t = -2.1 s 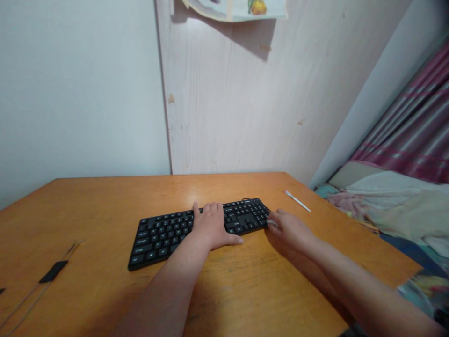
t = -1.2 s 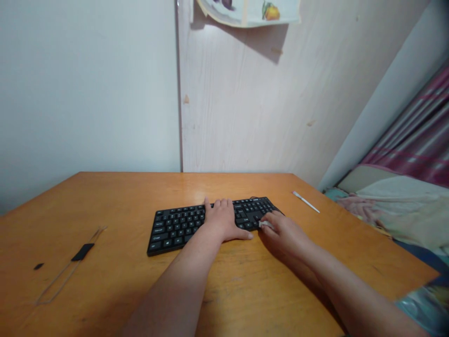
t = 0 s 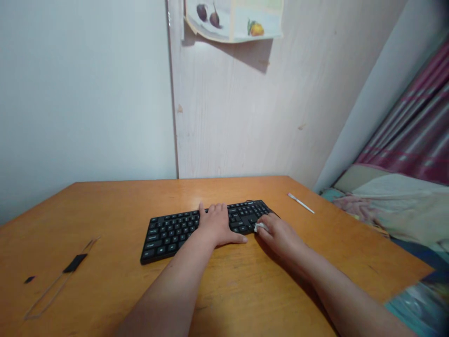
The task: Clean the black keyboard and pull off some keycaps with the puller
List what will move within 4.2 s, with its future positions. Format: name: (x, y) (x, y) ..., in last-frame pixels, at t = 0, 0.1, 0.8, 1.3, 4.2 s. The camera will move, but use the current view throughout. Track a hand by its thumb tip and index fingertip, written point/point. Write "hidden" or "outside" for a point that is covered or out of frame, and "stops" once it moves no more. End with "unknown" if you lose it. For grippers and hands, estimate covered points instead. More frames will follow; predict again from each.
white cleaning cloth: (260, 227) (268, 221) (304, 207) (304, 206) (350, 237)
left hand: (247, 240)/(228, 207) (247, 241)/(227, 207) (244, 240)/(225, 205) (245, 241)/(226, 206) (94, 244)/(97, 240)
right hand: (259, 228)/(260, 230) (266, 223)/(266, 225) (298, 210)/(298, 209) (295, 208)/(300, 205) (265, 214)/(261, 209)

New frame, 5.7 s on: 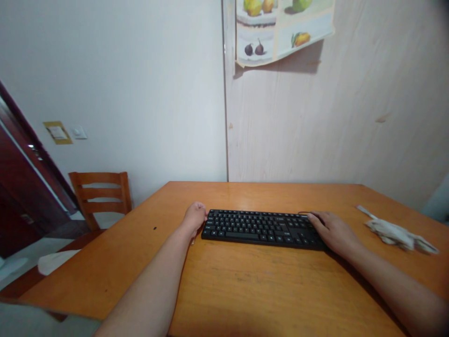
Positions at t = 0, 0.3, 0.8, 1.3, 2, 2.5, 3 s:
wire keycap puller with black handle: hidden hidden hidden hidden (215, 208) (218, 211) (226, 192)
left hand: (205, 211)/(206, 211) (206, 210)/(206, 212) (206, 211)/(206, 214) (200, 200)/(200, 199) (218, 191)/(217, 192) (218, 196)/(218, 199) (218, 196)/(217, 199)
right hand: (309, 216)/(306, 216) (308, 214)/(307, 215) (308, 215)/(308, 214) (312, 215)/(311, 207) (277, 217)/(280, 223) (225, 220)/(214, 203) (218, 192)/(217, 192)

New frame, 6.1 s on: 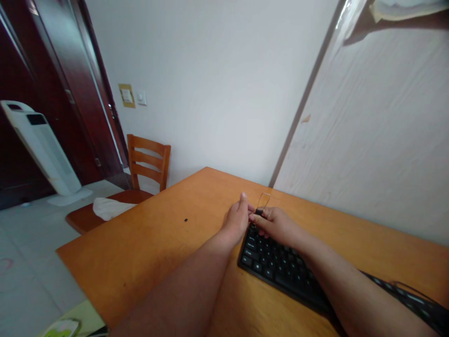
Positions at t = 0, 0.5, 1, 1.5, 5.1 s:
wire keycap puller with black handle: (260, 213) (259, 214) (262, 214) (263, 214) (270, 214)
right hand: (249, 218)/(253, 226) (251, 219)/(254, 227) (250, 218)/(253, 223) (252, 216)/(255, 221) (261, 211)/(256, 211)

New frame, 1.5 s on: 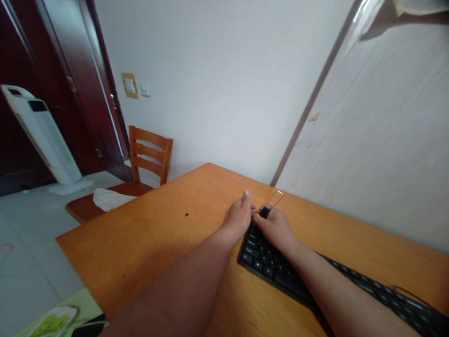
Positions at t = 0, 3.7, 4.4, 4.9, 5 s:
wire keycap puller with black handle: (265, 213) (272, 212) (274, 196) stops
black keycap: hidden (258, 208) (265, 199) stops
right hand: (253, 214)/(256, 219) (263, 210)/(258, 209) (268, 199)/(266, 200) stops

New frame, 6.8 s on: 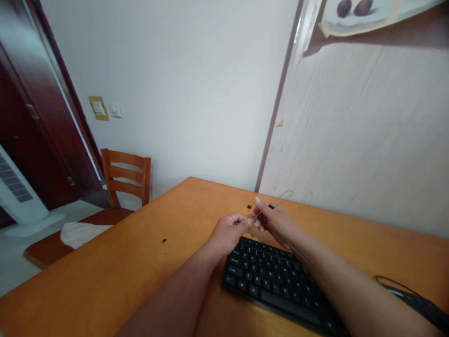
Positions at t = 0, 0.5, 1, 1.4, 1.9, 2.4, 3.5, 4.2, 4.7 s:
wire keycap puller with black handle: (271, 207) (264, 207) (259, 222) (259, 226) (258, 228) (258, 226) stops
left hand: (253, 220)/(251, 228) (245, 215)/(246, 224) (244, 217)/(245, 226) (244, 217)/(245, 226) (244, 218)/(245, 226) (245, 220)/(245, 227) (245, 226)/(245, 231) stops
right hand: (256, 199)/(253, 215) (250, 210)/(253, 216) (245, 232)/(250, 233) (245, 234)/(250, 238) (246, 237)/(249, 241) (243, 237)/(251, 240) (243, 234)/(251, 238) (248, 228)/(253, 236) (247, 230)/(251, 234)

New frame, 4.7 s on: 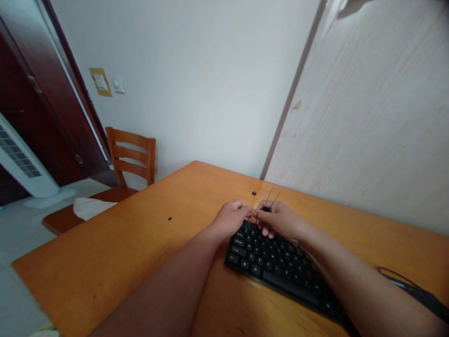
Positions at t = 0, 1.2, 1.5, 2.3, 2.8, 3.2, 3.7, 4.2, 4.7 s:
wire keycap puller with black handle: (266, 210) (264, 214) (264, 212) (263, 210) (264, 210) (267, 207) (272, 200) (272, 201) (266, 210)
black keycap: hidden hidden hidden hidden hidden (253, 220) (254, 212) (253, 211) (251, 206)
right hand: (251, 214)/(256, 218) (253, 222)/(255, 225) (252, 220)/(255, 224) (248, 219)/(255, 221) (253, 218)/(256, 223) (254, 215)/(257, 222) (258, 206)/(261, 211) (257, 199)/(259, 205) (254, 210)/(254, 205)

